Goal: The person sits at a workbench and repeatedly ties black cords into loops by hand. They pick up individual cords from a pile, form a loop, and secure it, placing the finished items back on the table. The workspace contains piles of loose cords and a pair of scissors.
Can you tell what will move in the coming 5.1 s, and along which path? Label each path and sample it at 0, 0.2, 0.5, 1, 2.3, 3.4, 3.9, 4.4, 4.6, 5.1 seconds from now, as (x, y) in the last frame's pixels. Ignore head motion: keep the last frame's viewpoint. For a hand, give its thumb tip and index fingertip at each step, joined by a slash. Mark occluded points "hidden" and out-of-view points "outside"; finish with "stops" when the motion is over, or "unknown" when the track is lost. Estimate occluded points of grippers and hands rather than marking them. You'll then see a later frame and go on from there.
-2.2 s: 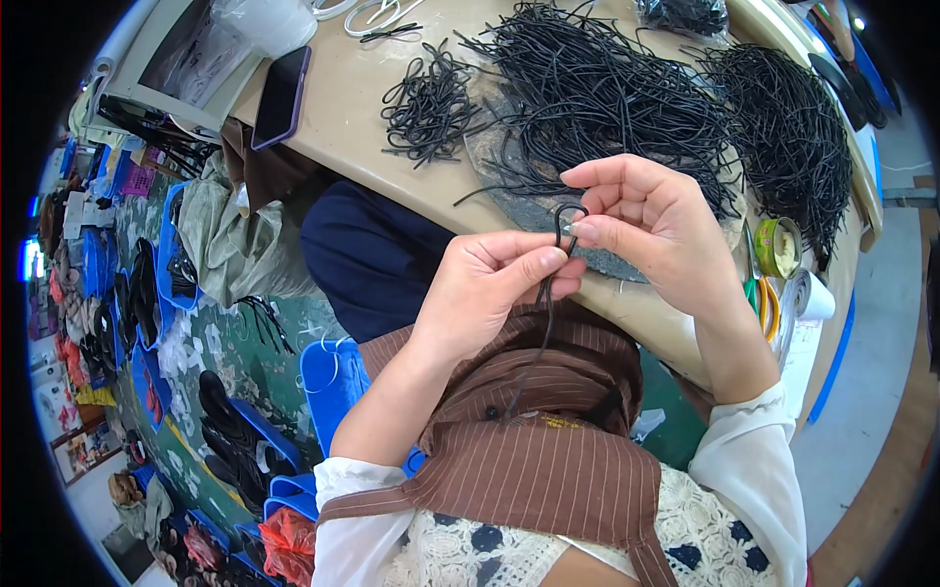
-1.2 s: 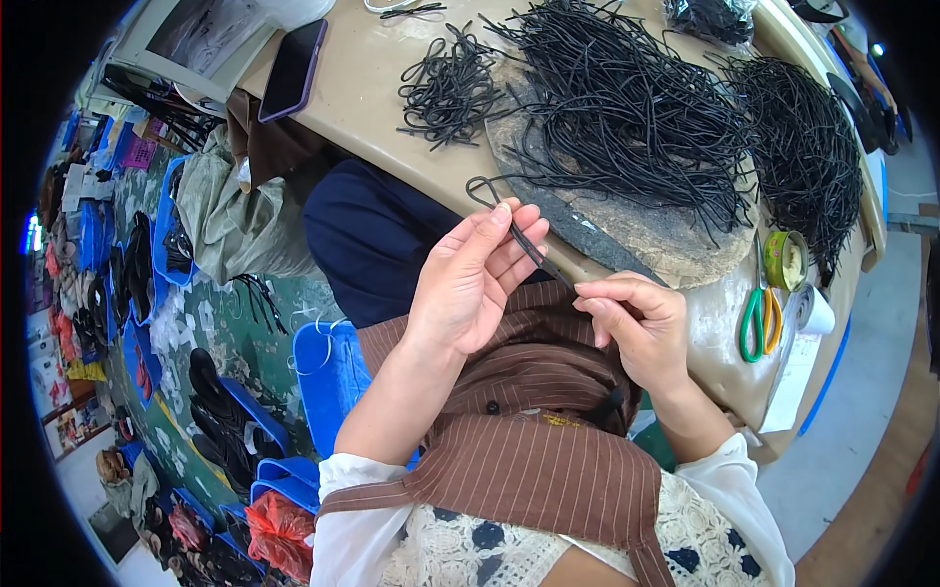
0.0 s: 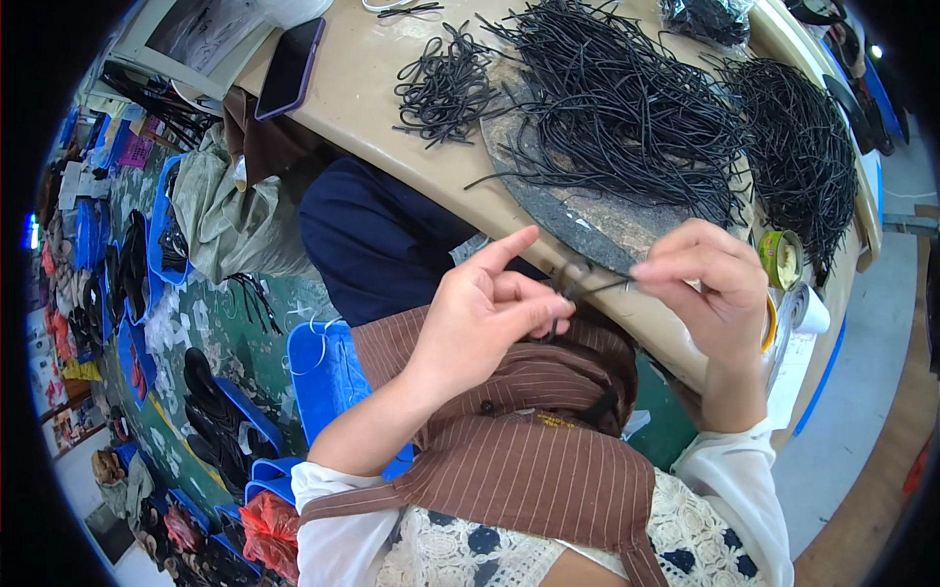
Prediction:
black cord: (570, 291) (624, 338) (565, 290) (547, 284) (569, 297) (573, 278) (572, 294) (591, 339) (599, 323) (595, 292)
left hand: (562, 303)/(538, 231) (596, 359)/(569, 231) (553, 308)/(523, 224) (537, 274)/(549, 271) (546, 298)/(569, 285) (537, 259)/(546, 261) (528, 261)/(536, 267) (585, 314)/(590, 331) (588, 313)/(595, 314) (578, 280)/(587, 281)
right hand: (636, 280)/(636, 263) (613, 278)/(607, 266) (602, 330)/(591, 312) (555, 310)/(566, 301) (588, 313)/(611, 302) (582, 297)/(590, 290) (593, 300)/(579, 296) (617, 316)/(613, 312) (625, 254)/(605, 259) (631, 273)/(614, 261)

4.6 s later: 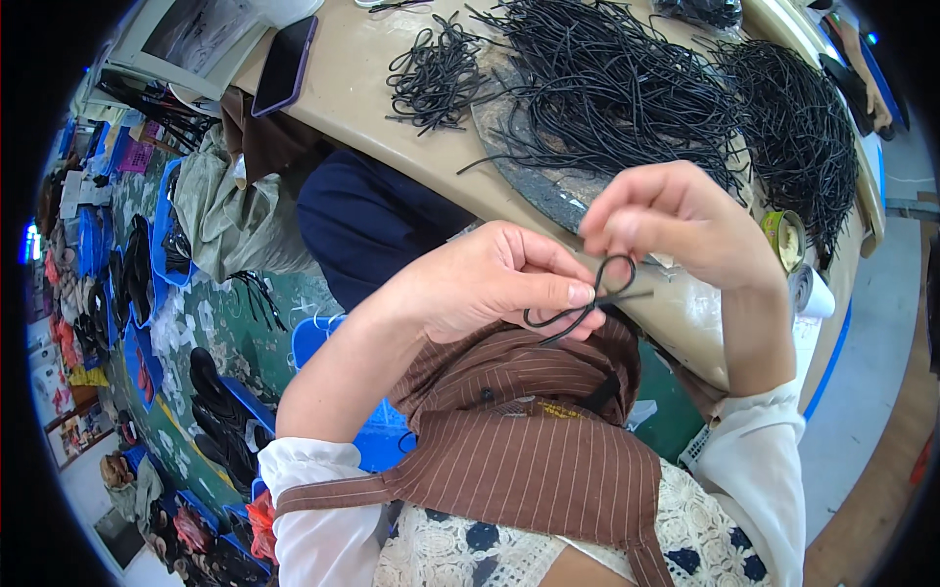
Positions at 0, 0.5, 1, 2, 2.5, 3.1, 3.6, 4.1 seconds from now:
black cord: (595, 301) (591, 271) (595, 292) (585, 248) (593, 261) (578, 247) (591, 242) (520, 163)
left hand: (583, 291)/(591, 293) (572, 259)/(582, 260) (583, 281)/(580, 284) (566, 264)/(564, 217) (583, 275)/(585, 249) (540, 233)/(551, 222) (467, 203)/(531, 211) (494, 141)/(502, 136)
right hand: (619, 230)/(599, 237) (626, 250)/(609, 240) (622, 271)/(607, 263) (632, 241)/(616, 235) (624, 256)/(608, 248) (631, 250)/(625, 245) (637, 234)/(627, 232) (639, 213)/(635, 198)

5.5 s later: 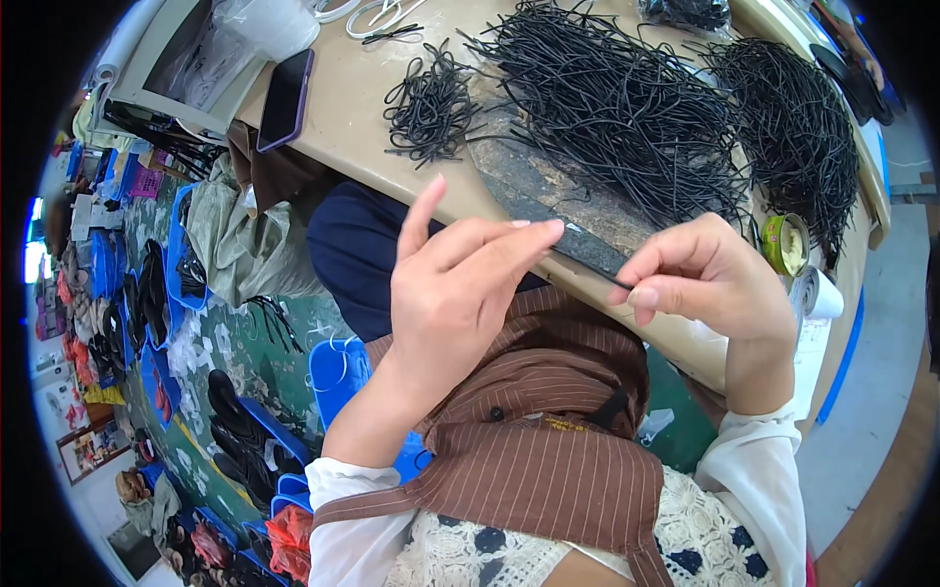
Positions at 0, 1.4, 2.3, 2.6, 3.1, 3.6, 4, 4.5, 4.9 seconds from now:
black cord: (585, 266) (569, 297) (571, 300) (570, 285) (560, 280) (569, 285) (564, 272) (562, 275) (578, 323)
left hand: (541, 264)/(560, 235) (559, 289)/(576, 286) (565, 329)/(520, 211) (565, 305)/(571, 261) (541, 278)/(556, 272) (540, 273)/(569, 277) (531, 258)/(553, 255) (521, 253)/(535, 255) (526, 282)/(561, 291)
right hand: (635, 289)/(621, 288) (614, 279)/(601, 266) (592, 299)/(590, 289) (619, 347)/(594, 318) (564, 302)/(584, 303) (566, 306)/(593, 282) (574, 284)/(588, 264) (586, 282)/(573, 274) (602, 303)/(595, 301)

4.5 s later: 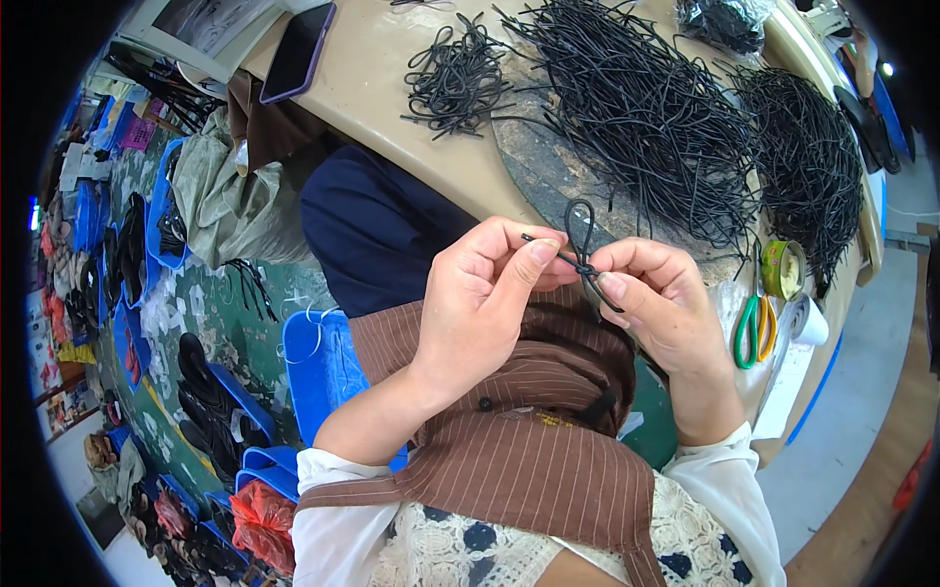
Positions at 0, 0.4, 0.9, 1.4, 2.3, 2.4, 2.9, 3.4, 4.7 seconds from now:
black cord: (583, 270) (596, 322) (609, 307) (607, 272) (607, 289) (605, 290) (600, 262) (565, 225) hidden
left hand: (546, 242)/(558, 246) (554, 273)/(581, 287) (602, 299)/(610, 294) (593, 257)/(607, 258) (588, 270)/(600, 273) (588, 271)/(600, 274) (575, 259)/(580, 254) (542, 201)/(546, 198) (574, 262)/(588, 261)
right hand: (606, 281)/(592, 270) (623, 304)/(613, 301) (629, 264)/(622, 250) (650, 255)/(633, 248) (642, 276)/(627, 267) (645, 274)/(628, 268) (612, 269)/(629, 242) (625, 250)/(642, 205) (638, 267)/(618, 259)

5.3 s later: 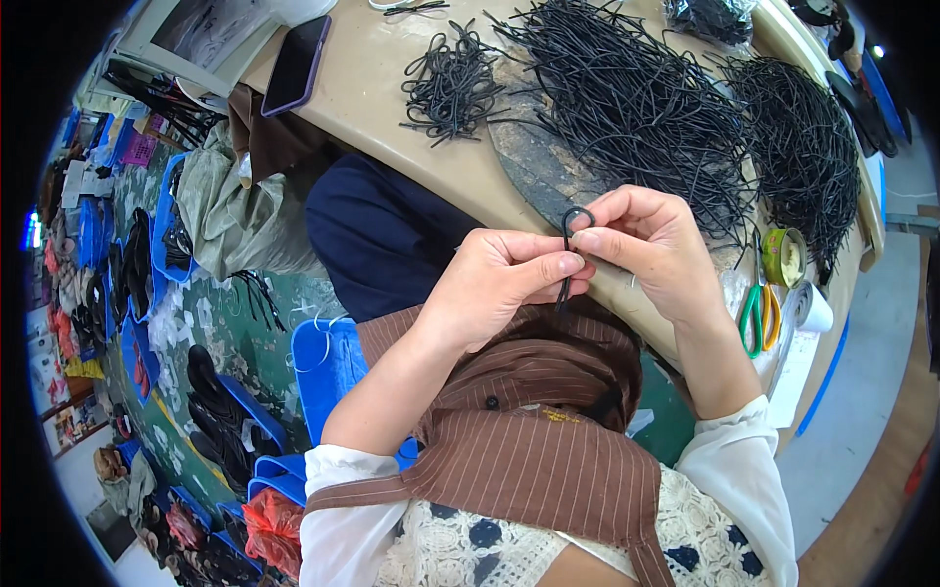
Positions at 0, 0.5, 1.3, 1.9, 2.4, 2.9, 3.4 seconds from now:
black cord: (570, 247) (544, 297) (621, 312) (574, 258) (573, 266) (583, 268) (575, 259)
left hand: (572, 253)/(583, 257) (537, 266)/(549, 267) (601, 330)/(541, 190) (568, 266)/(574, 251) (552, 259)/(568, 266) (565, 260)/(579, 270) (558, 261)/(577, 257)
right hand: (589, 233)/(584, 224) (618, 292)/(614, 277) (599, 261)/(598, 242) (591, 316)/(587, 296) (573, 287)/(593, 288) (592, 292)/(612, 285) (593, 290)/(611, 271)

